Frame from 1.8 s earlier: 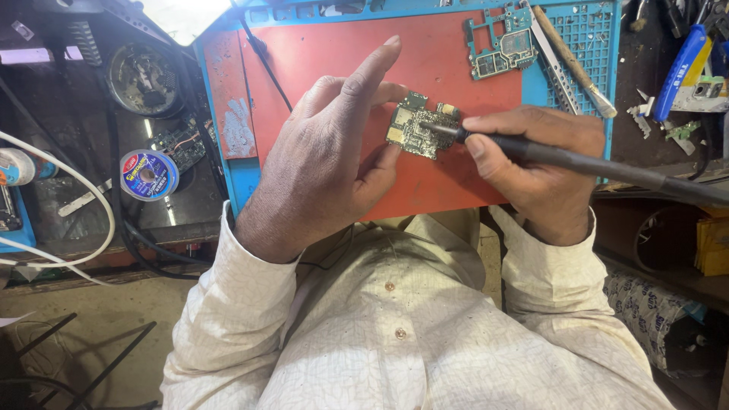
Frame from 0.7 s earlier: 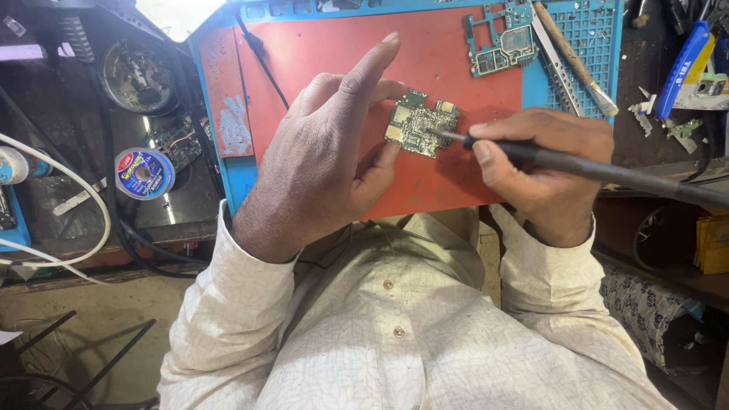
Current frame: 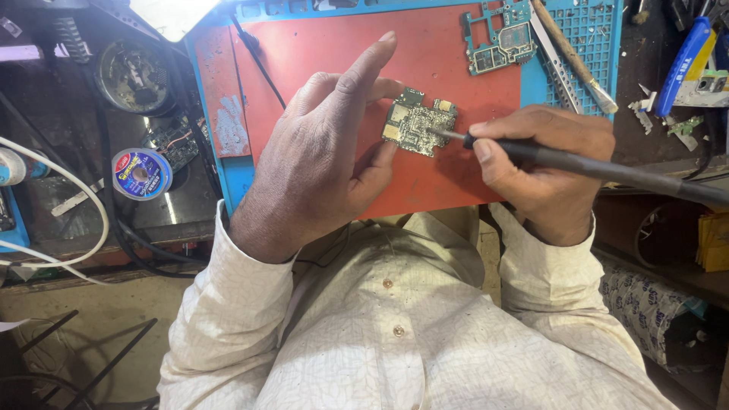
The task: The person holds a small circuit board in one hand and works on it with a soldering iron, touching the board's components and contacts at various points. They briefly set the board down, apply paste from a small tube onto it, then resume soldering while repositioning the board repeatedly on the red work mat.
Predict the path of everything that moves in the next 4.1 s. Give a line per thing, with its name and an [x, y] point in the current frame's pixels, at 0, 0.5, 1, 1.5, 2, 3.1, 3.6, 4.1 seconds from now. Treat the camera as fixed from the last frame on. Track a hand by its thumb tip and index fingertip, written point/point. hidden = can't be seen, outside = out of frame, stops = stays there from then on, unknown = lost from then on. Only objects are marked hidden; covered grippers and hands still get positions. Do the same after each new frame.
small green circuit board with gold patches: [419, 122] [422, 125] [409, 118] stops
black soldering iron: [556, 158] [592, 146] [606, 120] [533, 191] [532, 189] [526, 196] [526, 193] [521, 191]
left hand: [387, 150]/[382, 34] [390, 154]/[392, 31] [408, 167]/[371, 33] [409, 170]/[373, 32] [409, 170]/[373, 35] [411, 172]/[370, 40] [410, 171]/[368, 40] [406, 170]/[376, 29]
right hand: [480, 140]/[484, 125] [544, 119]/[524, 115] [609, 101]/[554, 111] [462, 148]/[472, 132] [459, 146]/[473, 129] [457, 151]/[468, 137] stops

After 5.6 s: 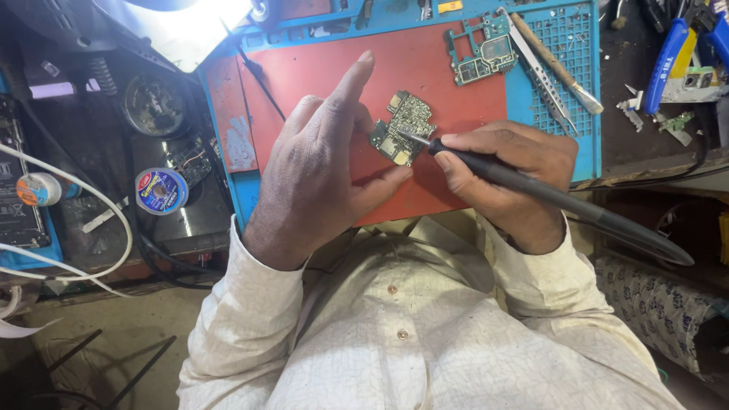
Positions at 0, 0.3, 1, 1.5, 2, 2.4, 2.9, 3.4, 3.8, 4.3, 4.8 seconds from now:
black soldering iron: [513, 180] [512, 181] [511, 178] [526, 173] [527, 169] [533, 170] [532, 172] [532, 172] [533, 172] [530, 175] [538, 163]
left hand: [405, 174]/[362, 54] [404, 176]/[363, 53] [404, 174]/[379, 63] [413, 177]/[375, 57] [406, 166]/[375, 54] [402, 165]/[378, 63] [401, 168]/[381, 66] [400, 168]/[380, 68] [401, 167]/[379, 68] [404, 167]/[375, 64] [404, 165]/[373, 58]
right hand: [443, 156]/[451, 138] [444, 154]/[451, 138] [445, 153]/[453, 134] [466, 145]/[469, 126] [455, 150]/[469, 118] [463, 146]/[468, 124] [461, 148]/[465, 130] [462, 147]/[465, 130] [462, 146]/[465, 129] [463, 149]/[466, 131] [448, 148]/[463, 120]

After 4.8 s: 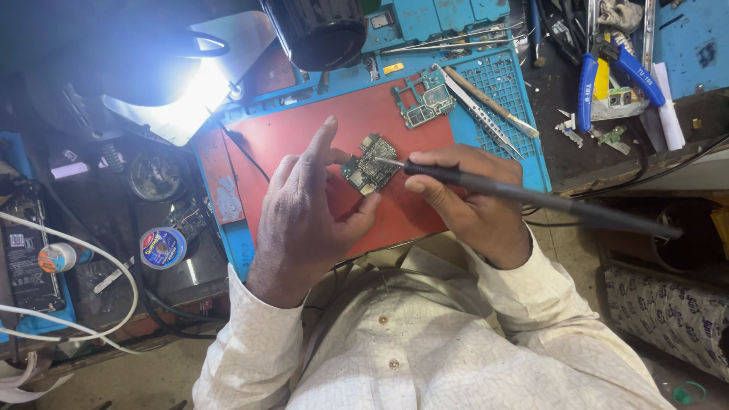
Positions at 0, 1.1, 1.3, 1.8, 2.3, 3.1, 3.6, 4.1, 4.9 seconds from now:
black soldering iron: [484, 186] [474, 204] [470, 205] [479, 202] [476, 206] [479, 201] [479, 202] [475, 201] [473, 200]

